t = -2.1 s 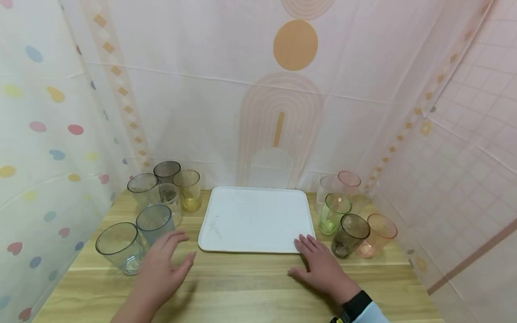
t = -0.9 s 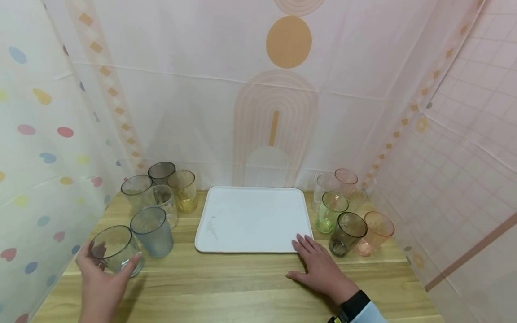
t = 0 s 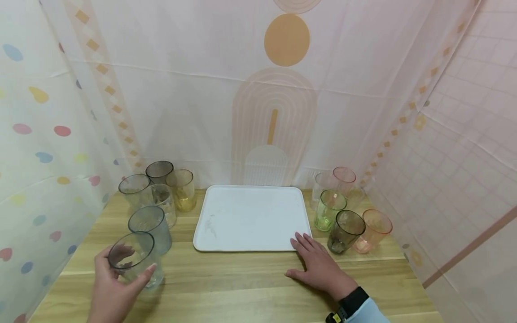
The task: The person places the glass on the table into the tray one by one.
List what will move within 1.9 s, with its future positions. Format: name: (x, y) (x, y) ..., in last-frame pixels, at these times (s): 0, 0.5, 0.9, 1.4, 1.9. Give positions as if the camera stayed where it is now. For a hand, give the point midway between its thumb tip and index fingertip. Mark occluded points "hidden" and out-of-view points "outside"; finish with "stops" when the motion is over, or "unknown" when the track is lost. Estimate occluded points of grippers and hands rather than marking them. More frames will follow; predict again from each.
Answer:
transparent blue glass: (137, 260) (184, 251) (202, 225) (212, 195) (214, 180)
left hand: (132, 252) (176, 244) (191, 217) (200, 191) (202, 175)

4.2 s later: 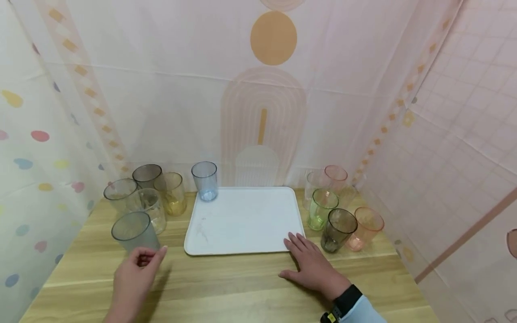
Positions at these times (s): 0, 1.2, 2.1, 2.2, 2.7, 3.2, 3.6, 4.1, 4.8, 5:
frosted blue glass: (137, 234) (136, 236) (181, 217) (187, 212) (200, 197) stops
left hand: (152, 250) (127, 236) (169, 213) (175, 208) (188, 194) (189, 195) (188, 197) (188, 197) (186, 199) (180, 207)

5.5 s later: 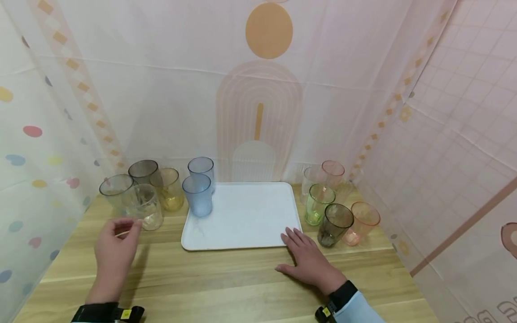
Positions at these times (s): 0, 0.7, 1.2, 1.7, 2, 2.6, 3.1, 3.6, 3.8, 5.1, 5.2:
clear colorless glass: (144, 206) (144, 206) (143, 207) (152, 210) (166, 214) (188, 218) (193, 221) stops
left hand: (127, 220) (126, 208) (133, 206) (143, 208) (159, 212) (180, 216) (184, 219) (183, 219) (181, 222) (182, 232) (183, 232)

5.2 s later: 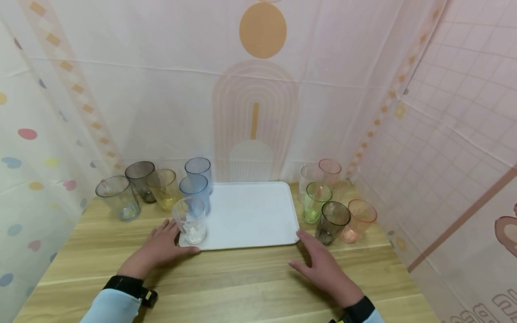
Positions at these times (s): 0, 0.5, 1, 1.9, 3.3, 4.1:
pink glass: (358, 221) (358, 221) (359, 221) (360, 223) (273, 232) (234, 191)
right hand: (281, 245) (327, 247) (352, 224) (347, 218) (262, 229) (223, 189)

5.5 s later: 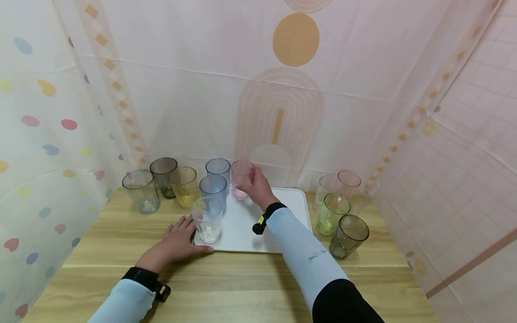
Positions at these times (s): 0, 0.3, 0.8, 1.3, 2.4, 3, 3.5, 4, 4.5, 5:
dark gray glass: (349, 236) (349, 236) (349, 236) (349, 236) (349, 236) (349, 239) (327, 233) (270, 215) (247, 197) (243, 191)
right hand: (232, 176) (232, 176) (239, 184) (264, 226) (340, 230) (335, 230) (312, 226) (257, 207) (234, 189) (231, 186)

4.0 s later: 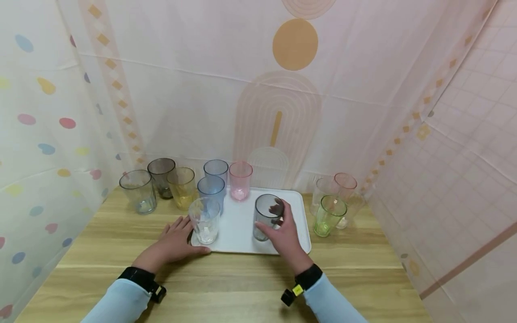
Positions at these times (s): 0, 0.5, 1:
dark gray glass: (267, 216) (245, 198) (240, 192)
right hand: (254, 208) (232, 190) (229, 186)

